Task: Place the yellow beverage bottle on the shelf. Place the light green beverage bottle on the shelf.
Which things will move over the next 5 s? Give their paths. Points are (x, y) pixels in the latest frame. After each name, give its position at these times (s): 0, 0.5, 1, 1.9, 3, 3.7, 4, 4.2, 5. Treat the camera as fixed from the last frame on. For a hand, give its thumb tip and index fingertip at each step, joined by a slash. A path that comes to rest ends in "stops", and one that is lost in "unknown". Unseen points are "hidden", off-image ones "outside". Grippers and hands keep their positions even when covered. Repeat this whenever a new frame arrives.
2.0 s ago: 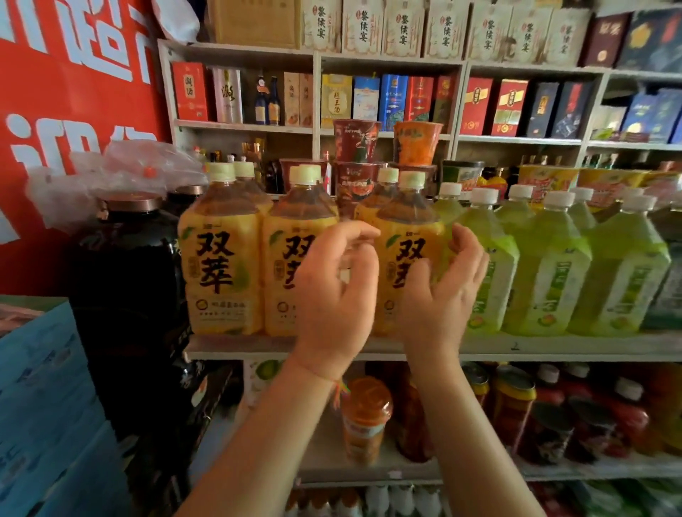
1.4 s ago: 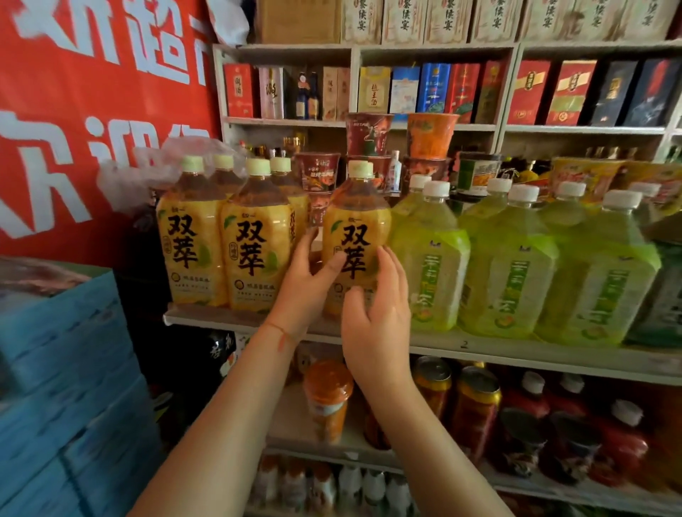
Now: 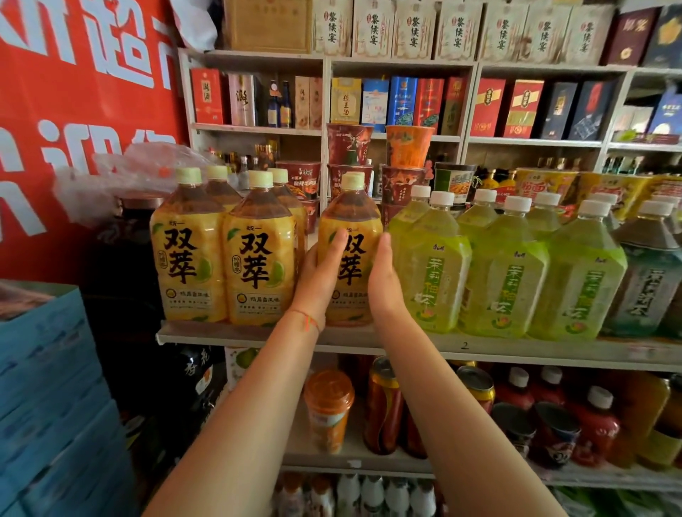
yellow tea bottle: (350, 256) (351, 260) (352, 260) (332, 260) stops
light green tea bottle: (434, 269) (434, 269) (434, 269) (434, 269) (410, 267) stops
left hand: (350, 223)/(345, 231) (349, 227)/(348, 237) (343, 240)/(321, 197) (342, 230)/(336, 203) (406, 240)/(397, 241) (396, 238)/(405, 245) (405, 229)/(400, 233) (382, 229)/(385, 234) (371, 247)/(399, 250)
right hand: (381, 226)/(359, 236) (381, 238)/(359, 246) (391, 236)/(353, 250) (362, 237)/(334, 246) (449, 280)/(447, 268) (446, 242)/(429, 249) (453, 238)/(426, 252) (462, 238)/(433, 260) (455, 256)/(431, 267)

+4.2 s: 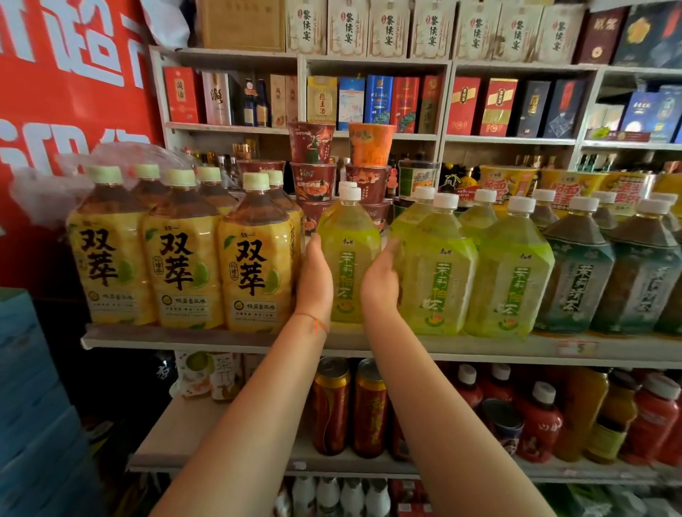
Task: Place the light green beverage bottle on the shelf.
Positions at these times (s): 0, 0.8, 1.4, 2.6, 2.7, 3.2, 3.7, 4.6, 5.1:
light green tea bottle: (348, 260) (349, 263) (349, 270) (322, 270) stops
light green tea bottle: (439, 271) (439, 271) (439, 271) (439, 271) (439, 271) (428, 271) (419, 272) (414, 266) (413, 273)
left hand: (314, 228)/(325, 233) (307, 246)/(334, 249) (304, 256)/(333, 261) (381, 233)/(388, 211) (404, 241)/(410, 212) (450, 198)/(425, 215) (390, 238)/(417, 246) (383, 234)/(415, 246) (404, 239)/(399, 238)
right hand: (396, 235)/(376, 258) (392, 254)/(366, 265) (390, 255)/(360, 267) (441, 239)/(431, 221) (454, 244)/(457, 218) (454, 266)/(457, 233) (461, 251)/(449, 251) (458, 239)/(431, 255) (458, 246)/(432, 264)

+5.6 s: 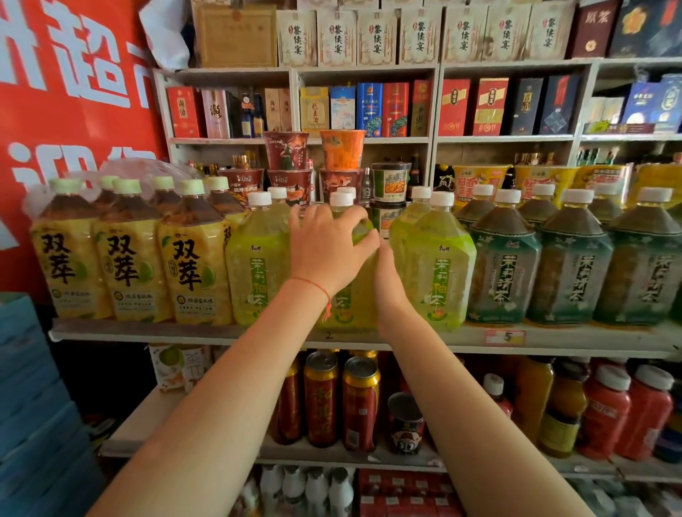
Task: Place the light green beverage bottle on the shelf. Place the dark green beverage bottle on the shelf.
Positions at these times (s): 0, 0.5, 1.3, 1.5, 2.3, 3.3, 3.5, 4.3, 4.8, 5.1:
light green tea bottle: (346, 269) (333, 266) (327, 267) stops
light green tea bottle: (438, 267) (438, 267) (424, 262) (420, 264) (425, 269) (400, 269) (399, 269) (393, 268) stops
dark green tea bottle: (502, 263) (502, 263) (502, 263) (502, 263) (502, 263) (502, 263) (502, 263) (487, 262) (489, 263) (478, 264)
left hand: (375, 224)/(364, 216) (358, 230)/(346, 227) (410, 232)/(408, 241) (393, 225)/(402, 230) (397, 226)/(420, 243) (433, 238)/(411, 223) (423, 235)/(412, 220) (472, 251)/(452, 238) (463, 234)/(472, 242) (463, 225)/(472, 236)
right hand: (377, 233)/(364, 246) (367, 248)/(358, 238) (413, 228)/(440, 203) (411, 262)/(438, 258) (455, 232)/(420, 254) (431, 242)/(403, 252) (438, 253)/(419, 253) (494, 273)/(529, 226) (510, 256)/(517, 238) (518, 238)/(498, 241)

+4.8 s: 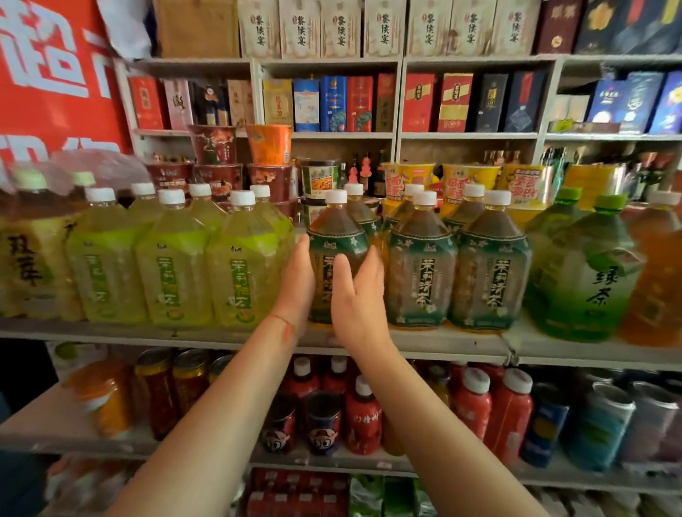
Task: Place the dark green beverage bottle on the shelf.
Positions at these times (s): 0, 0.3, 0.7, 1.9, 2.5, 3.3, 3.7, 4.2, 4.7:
dark green tea bottle: (337, 261) (336, 262) (339, 261) (335, 267) (319, 268) (312, 266) stops
dark green tea bottle: (421, 265) (421, 265) (421, 265) (421, 265) (421, 265) (415, 260) (395, 265) stops
dark green tea bottle: (405, 221) (405, 221) (405, 221) (405, 221) (405, 221) (405, 221) (405, 221) (420, 220) (402, 213)
left hand: (308, 232)/(335, 239) (307, 223)/(335, 234) (301, 241)/(332, 248) (351, 233)/(349, 190) (334, 246)/(330, 219) (420, 255)/(412, 247) (378, 249)/(365, 239) (376, 234)/(386, 239) (366, 235)/(388, 244)
right hand: (339, 255)/(369, 236) (368, 237)/(369, 239) (367, 231)/(356, 244) (365, 235)/(342, 246) (346, 242)/(325, 247) (420, 251)/(447, 223) (400, 286)/(436, 238) (428, 239)/(437, 240) (439, 230)/(426, 257)

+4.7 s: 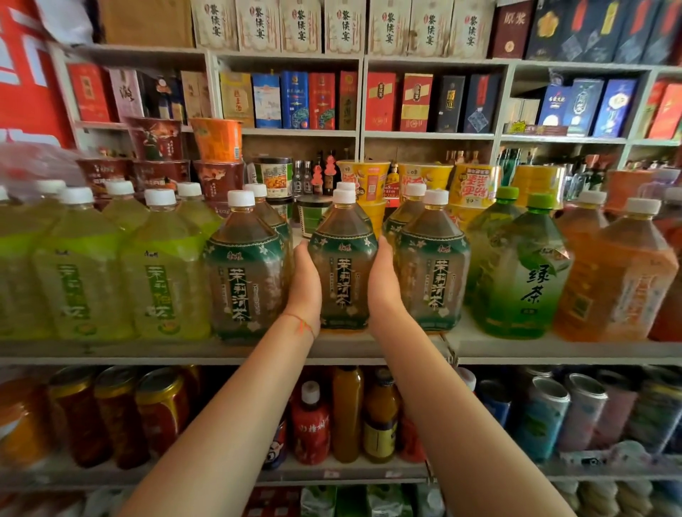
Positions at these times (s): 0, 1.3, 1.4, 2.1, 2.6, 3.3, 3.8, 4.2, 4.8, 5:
dark green tea bottle: (343, 267) (333, 273) (333, 273) (331, 274) (334, 276) (323, 272) stops
dark green tea bottle: (347, 213) hidden hidden hidden hidden hidden hidden (324, 223) (318, 224) (315, 222)
left hand: (305, 237)/(330, 245) (358, 220)/(345, 191) (353, 214)/(341, 192) (364, 165)/(369, 194) (373, 159)/(358, 185) (351, 208)/(326, 173) (351, 179)/(337, 195) (290, 161)/(298, 169) (273, 238)/(265, 214) (273, 241)/(261, 216)
right hand: (379, 231)/(371, 258) (365, 241)/(340, 256) (357, 235)/(336, 250) (372, 226)/(363, 214) (375, 227)/(356, 228) (365, 241)/(335, 251) (358, 248)/(330, 255) (319, 218)/(325, 212) (315, 211)/(313, 213) (327, 210)/(320, 221)

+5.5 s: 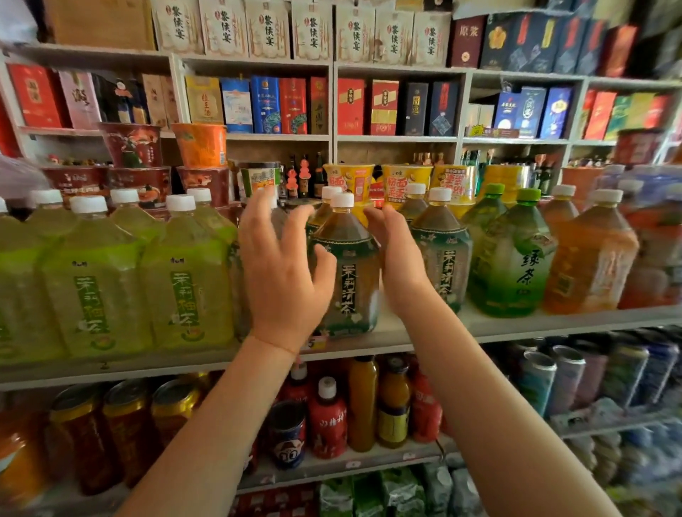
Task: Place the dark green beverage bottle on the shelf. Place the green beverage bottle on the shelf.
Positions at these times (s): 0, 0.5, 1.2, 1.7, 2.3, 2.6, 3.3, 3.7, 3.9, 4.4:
dark green tea bottle: (439, 258) (439, 259) (422, 267) (424, 267) (407, 267) stops
green tea bottle with green cap: (518, 259) (518, 259) (518, 259) (518, 259) (518, 259) (518, 259) (510, 257) (509, 259) (510, 263) (500, 263)
left hand: (315, 243)/(304, 215) (428, 230)/(418, 240) (415, 220)/(411, 234) (459, 220)/(448, 205) (433, 222)/(431, 192) (508, 220)/(513, 213) (501, 223)/(497, 234) (518, 220)/(492, 234) (516, 222)/(491, 236) (531, 225)/(519, 176)
right hand: (380, 209)/(360, 208) (475, 236)/(446, 251) (465, 233)/(432, 248) (449, 227)/(419, 243) (434, 240)/(412, 252) (512, 212)/(506, 185) (538, 226)/(504, 241) (534, 227)/(489, 243) (548, 229)/(488, 243) (501, 225)/(466, 241)

